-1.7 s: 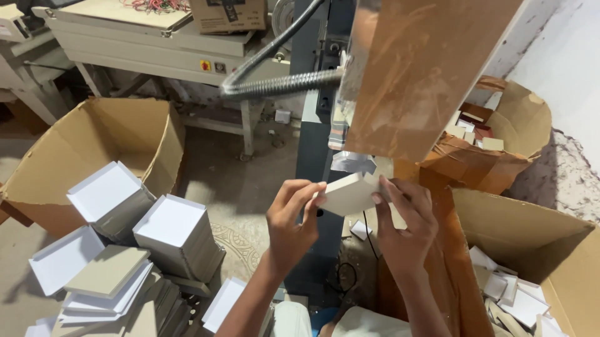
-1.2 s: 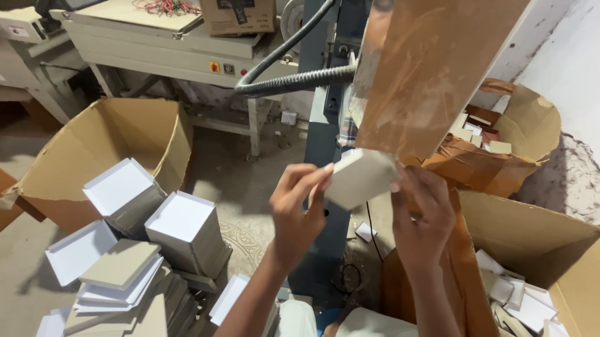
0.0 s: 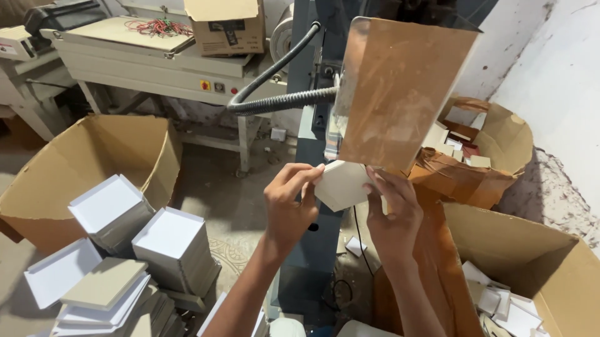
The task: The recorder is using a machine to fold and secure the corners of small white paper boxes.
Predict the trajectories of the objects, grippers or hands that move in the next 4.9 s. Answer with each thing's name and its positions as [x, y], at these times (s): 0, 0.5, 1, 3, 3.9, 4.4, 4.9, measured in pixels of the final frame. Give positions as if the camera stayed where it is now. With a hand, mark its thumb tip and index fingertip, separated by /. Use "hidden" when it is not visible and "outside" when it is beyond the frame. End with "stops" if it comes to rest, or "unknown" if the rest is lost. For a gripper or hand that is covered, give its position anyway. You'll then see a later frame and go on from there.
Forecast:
small white paper box: [342, 184] [355, 190] [342, 183] outside stops
small white paper box: hidden hidden hidden [235, 325] [350, 189] [365, 188] [351, 187]
left hand: [313, 175]/[321, 162] [326, 186]/[337, 177] [311, 178]/[318, 166] outside [322, 181]/[333, 165] [345, 194]/[350, 186] [322, 178]/[332, 166]
right hand: [367, 186]/[370, 169] [366, 198]/[367, 181] [369, 188]/[372, 169] outside [372, 197]/[376, 177] [376, 197]/[383, 175] [373, 192]/[377, 174]

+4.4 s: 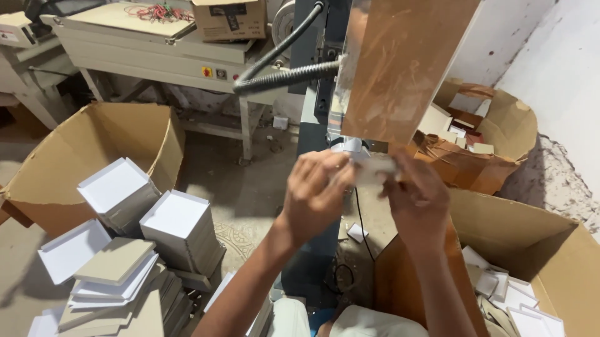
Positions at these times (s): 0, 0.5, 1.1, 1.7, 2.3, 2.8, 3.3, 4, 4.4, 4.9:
small white paper box: [367, 167] [353, 166] [351, 166] [357, 165] [356, 171] [410, 229] hidden hidden hidden hidden
small white paper box: [222, 294] [222, 294] [222, 294] [222, 294] [222, 294] [222, 294] [237, 301] [356, 176] [346, 168] [360, 156]
left hand: [347, 172]/[352, 163] [324, 156]/[334, 144] [323, 158]/[330, 145] [328, 159]/[337, 145] [332, 161]/[332, 151] [322, 241]/[322, 223] [253, 321]/[250, 320] [326, 166]/[327, 151] [315, 161]/[328, 147] [340, 163]/[347, 153]
right hand: [379, 177]/[387, 154] [376, 172]/[381, 153] [375, 173]/[377, 153] [383, 171]/[395, 149] [390, 183]/[394, 169] [478, 259]/[478, 253] unknown

